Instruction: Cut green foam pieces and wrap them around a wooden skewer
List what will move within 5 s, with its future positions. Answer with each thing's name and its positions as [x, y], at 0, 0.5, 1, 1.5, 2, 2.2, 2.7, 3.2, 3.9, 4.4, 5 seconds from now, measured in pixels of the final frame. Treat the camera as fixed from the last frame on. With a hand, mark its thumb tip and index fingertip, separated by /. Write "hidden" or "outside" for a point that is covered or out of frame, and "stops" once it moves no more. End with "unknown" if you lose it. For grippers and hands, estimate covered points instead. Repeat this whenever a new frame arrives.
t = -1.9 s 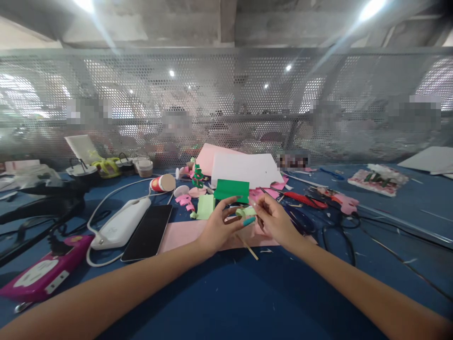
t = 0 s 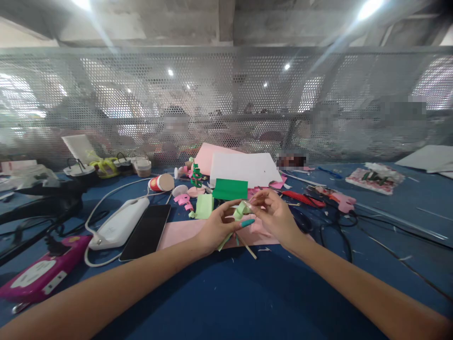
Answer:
left hand: [249, 222]/[244, 202] [245, 218]/[242, 204] [245, 216]/[241, 210] [241, 212]/[237, 211] [244, 213]/[242, 215] [239, 208]/[239, 222] [245, 218]/[246, 206] [241, 215]/[244, 215] [235, 211]/[236, 220] [243, 215]/[244, 215] [246, 222]/[240, 202]

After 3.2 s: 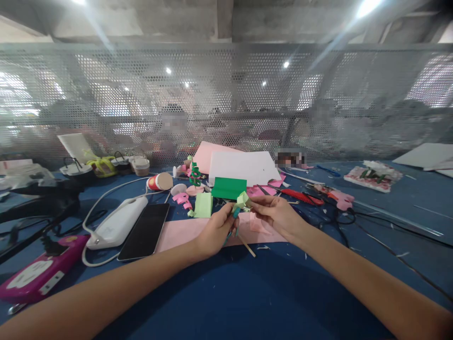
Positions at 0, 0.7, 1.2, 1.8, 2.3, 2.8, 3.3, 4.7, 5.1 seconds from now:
light green paper strip: [243, 200] [239, 203] [240, 204] [241, 205] [242, 207] [236, 219] [241, 205] [236, 211] [238, 211]
left hand: [239, 214]/[243, 213] [234, 209]/[235, 219] [242, 213]/[242, 213] [245, 221]/[238, 201] [245, 211]/[245, 208] [246, 212]/[242, 215] [244, 209]/[241, 214] [237, 204]/[233, 214] [243, 212]/[240, 217]
right hand: [251, 204]/[250, 200] [249, 208]/[247, 200] [250, 207]/[252, 196] [250, 209]/[252, 196] [251, 212]/[249, 198] [248, 213]/[246, 199] [250, 209]/[249, 197] [245, 217]/[245, 203] [250, 212]/[247, 201]

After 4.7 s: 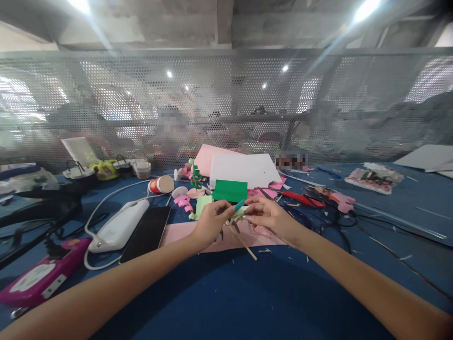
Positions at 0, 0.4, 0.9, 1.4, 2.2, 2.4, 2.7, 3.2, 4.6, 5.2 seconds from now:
left hand: [238, 207]/[234, 217] [245, 214]/[242, 220] [241, 210]/[237, 222] [243, 211]/[239, 226] [244, 217]/[238, 211] [240, 209]/[238, 213] [239, 208]/[238, 211] [241, 209]/[238, 221] [239, 218]/[235, 222] [232, 204]/[235, 216]
right hand: [247, 220]/[246, 206] [251, 215]/[248, 203] [249, 219]/[246, 207] [252, 213]/[249, 203] [250, 217]/[249, 206] [250, 216]/[249, 205] [253, 213]/[250, 203] [254, 213]/[251, 203] [255, 206]/[252, 210] [254, 211]/[253, 209]

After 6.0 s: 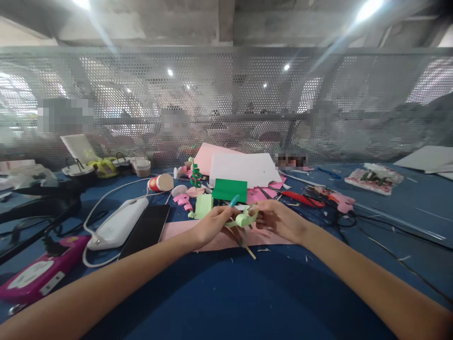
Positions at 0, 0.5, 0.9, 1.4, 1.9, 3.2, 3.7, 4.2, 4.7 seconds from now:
light green paper strip: [245, 219] [243, 224] [247, 218] [254, 247] [277, 228] [238, 220] [245, 215] [253, 209] [251, 216]
left hand: [238, 204]/[244, 220] [243, 213]/[250, 224] [241, 211]/[244, 213] [248, 223]/[246, 203] [248, 221]/[244, 203] [248, 229]/[248, 211] [239, 220]/[243, 225] [238, 219]/[243, 233] [237, 218]/[240, 230]
right hand: [255, 207]/[257, 213] [249, 211]/[249, 216] [257, 198]/[257, 201] [243, 219]/[248, 212] [247, 212]/[246, 212] unknown

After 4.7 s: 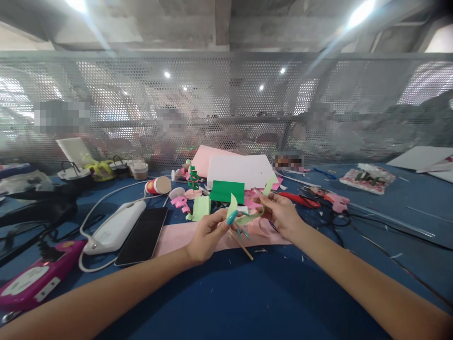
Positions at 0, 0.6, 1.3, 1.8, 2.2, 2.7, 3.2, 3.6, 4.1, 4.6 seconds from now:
light green paper strip: [248, 217] [250, 215] [246, 222] [245, 227] [250, 226] [243, 224] [241, 227] [242, 223] stops
left hand: [234, 220]/[237, 231] [237, 231]/[238, 240] [235, 216]/[233, 224] [233, 213]/[232, 222] [236, 215]/[235, 225] [242, 221]/[237, 231] [242, 221]/[235, 231] [235, 215]/[230, 213] [228, 208]/[227, 217] [222, 203]/[222, 213]
right hand: [257, 194]/[260, 197] [260, 190]/[259, 196] [255, 196]/[255, 201] [253, 198]/[252, 201] [245, 208]/[247, 208] [242, 215]/[237, 217] [240, 212]/[239, 217] [242, 210]/[244, 212] stops

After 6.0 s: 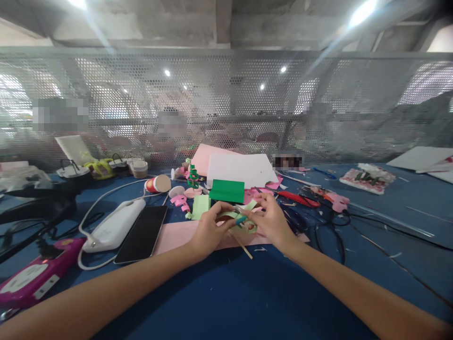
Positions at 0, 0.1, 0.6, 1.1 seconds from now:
right hand: [242, 209]/[253, 199] [242, 210]/[255, 196] [242, 207]/[243, 212] [239, 209]/[242, 216]

